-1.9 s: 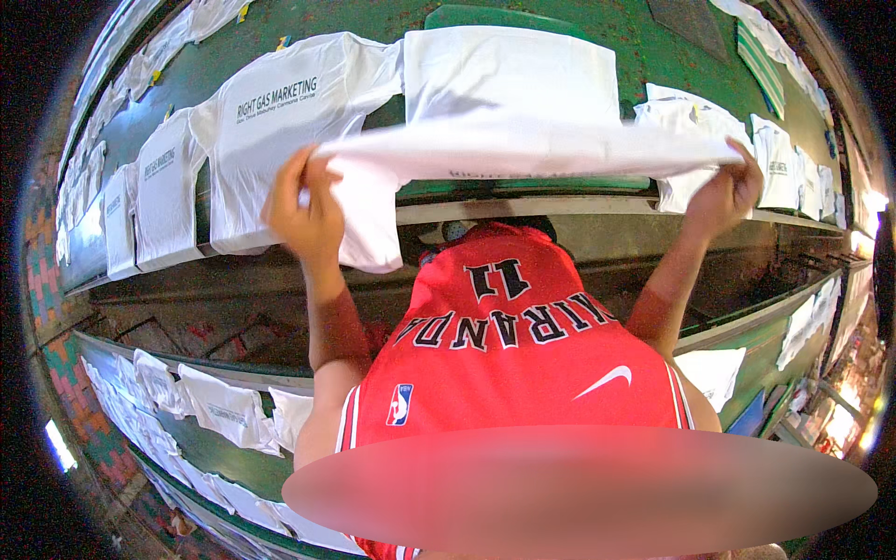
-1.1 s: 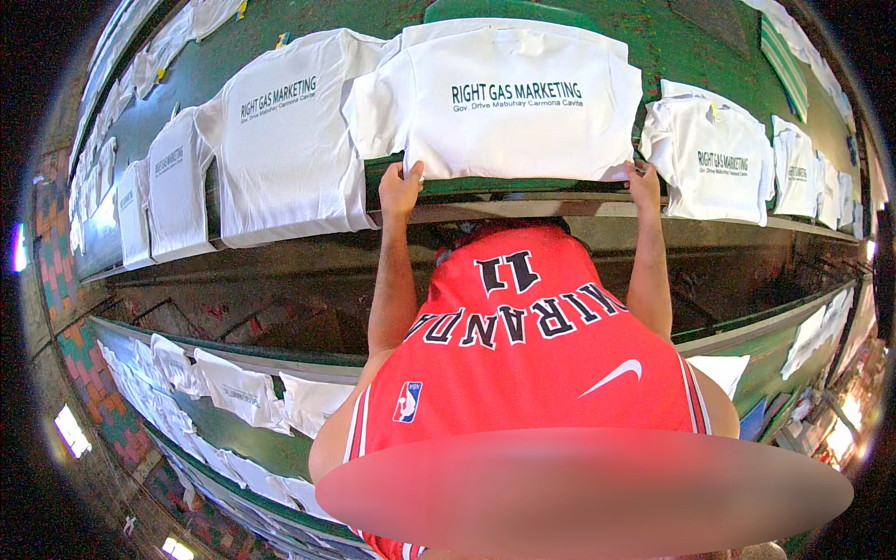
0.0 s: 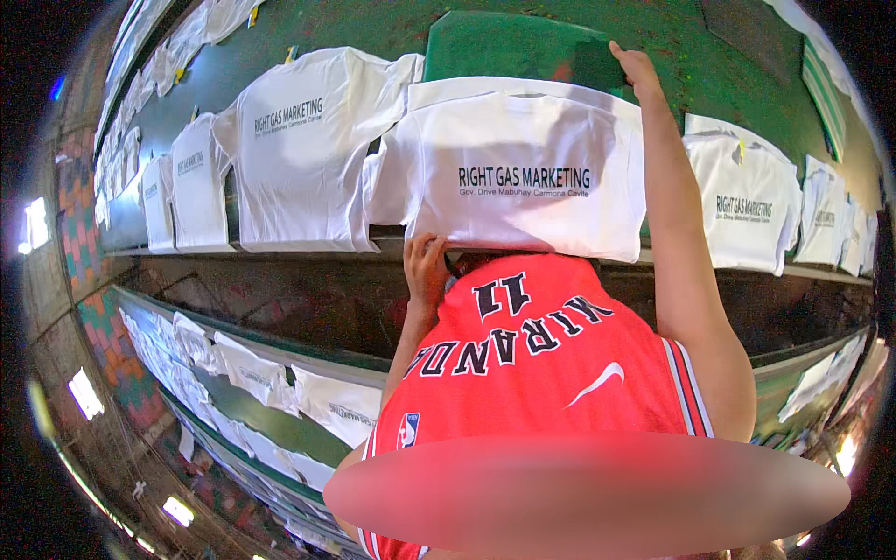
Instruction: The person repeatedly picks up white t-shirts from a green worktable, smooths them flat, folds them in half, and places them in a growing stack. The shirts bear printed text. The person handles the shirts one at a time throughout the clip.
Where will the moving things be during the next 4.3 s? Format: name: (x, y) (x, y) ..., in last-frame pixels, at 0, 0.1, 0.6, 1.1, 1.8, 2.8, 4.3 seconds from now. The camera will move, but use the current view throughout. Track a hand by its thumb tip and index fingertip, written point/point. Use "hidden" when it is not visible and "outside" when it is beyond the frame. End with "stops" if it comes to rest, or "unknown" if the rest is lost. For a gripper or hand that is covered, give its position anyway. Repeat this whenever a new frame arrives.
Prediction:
white printed t-shirt: (521, 171) (520, 169) (519, 164) (527, 153) (498, 163) (525, 169) (525, 169)
green board: (521, 59) (518, 53) (516, 55) (555, 15) outside stops
white printed t-shirt: (305, 151) (305, 151) (305, 151) (305, 151) (305, 151) (324, 171) (309, 171)
left hand: (443, 247)/(444, 239) (441, 248)/(443, 241) (436, 249)/(441, 239) (434, 253)/(438, 241) (443, 258)/(438, 239) (291, 218)/(283, 221) (270, 199)/(268, 200)
right hand: (608, 43)/(617, 62) (606, 42)/(611, 62) (562, 51)/(572, 33) outside (587, 51)/(590, 47) (387, 169)/(392, 154) (407, 200)/(411, 198)

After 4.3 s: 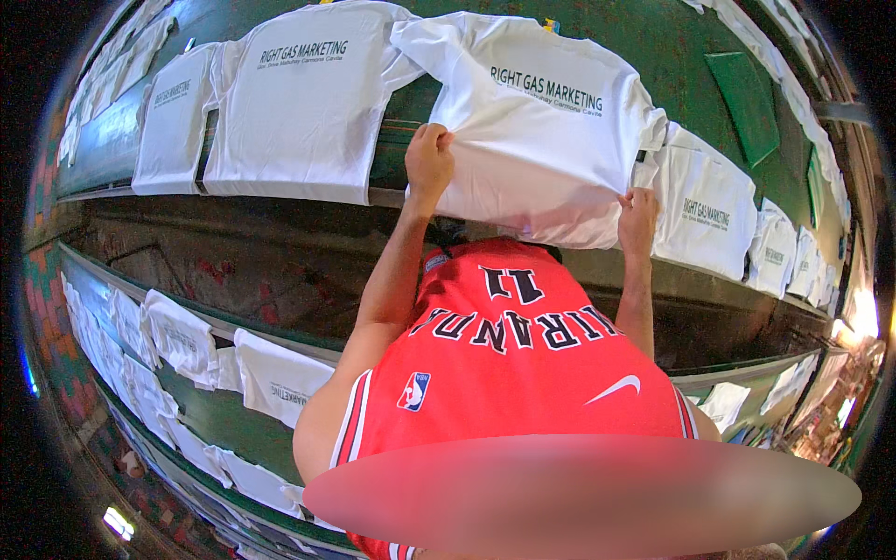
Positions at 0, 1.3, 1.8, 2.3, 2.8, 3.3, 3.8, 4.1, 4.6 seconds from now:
white printed t-shirt: (539, 129) (530, 128) (546, 128) (533, 133) (526, 145) (542, 112) (524, 112) (514, 114) (516, 105)
left hand: (454, 138)/(451, 139) (478, 131)/(470, 131) (479, 118)/(477, 115) (468, 114)/(461, 112) (471, 39)/(466, 35) outside outside outside outside
right hand: (622, 198)/(629, 197) (597, 166)/(601, 168) (627, 171)/(633, 171) (620, 191)/(623, 197) (629, 96)/(630, 94) (708, 68)/(707, 67) (629, 73)/(621, 74) (620, 53)/(613, 54) (653, 56)/(651, 58)

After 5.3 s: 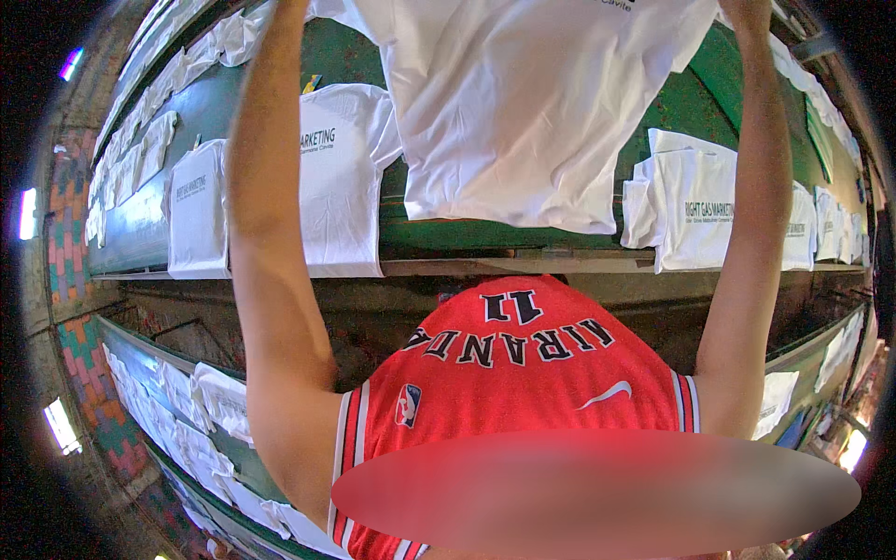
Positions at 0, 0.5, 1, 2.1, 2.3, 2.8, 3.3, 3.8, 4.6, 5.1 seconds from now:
white printed t-shirt: (518, 91) (510, 30) outside (501, 139) (502, 139) (518, 180) (518, 200) (513, 199) (491, 198) (491, 198)
orange-yellow board: (503, 75) (503, 75) (503, 75) (503, 75) (503, 75) (503, 75) (503, 75) (517, 54) (585, 33) (585, 33)

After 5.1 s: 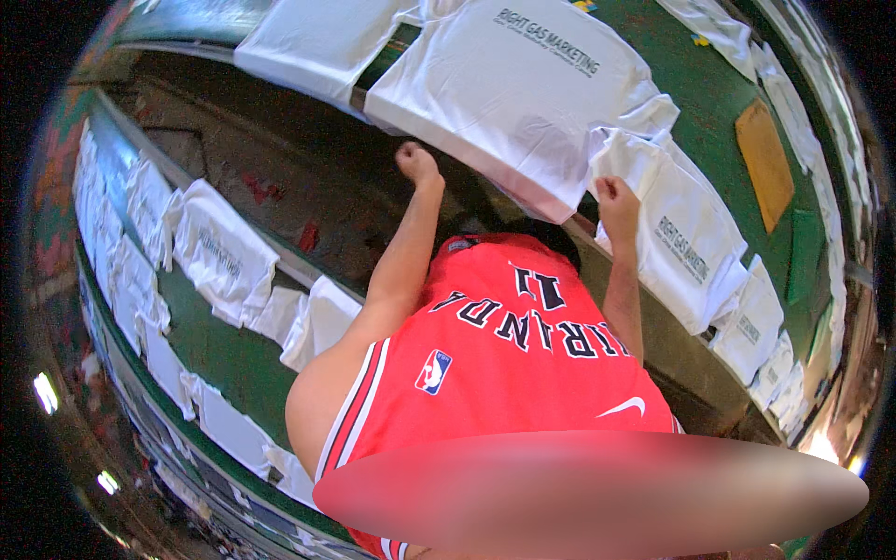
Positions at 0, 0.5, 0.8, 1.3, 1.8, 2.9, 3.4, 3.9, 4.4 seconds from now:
white printed t-shirt: (511, 98) (516, 95) (517, 92) (522, 86) (523, 80) (520, 90) (526, 79) (532, 32) (553, 3)
left hand: (409, 141)/(411, 141) (441, 107)/(417, 87) (434, 105)/(420, 91) (424, 83)/(423, 81) (424, 71)/(422, 69) outside outside outside unknown
right hand: (598, 182)/(601, 180) (560, 176)/(575, 170) (552, 182)/(562, 182) (561, 182)/(567, 179) (590, 193)/(594, 192) (628, 99)/(639, 96) (667, 80)/(670, 82) (746, 49)/(758, 59) unknown

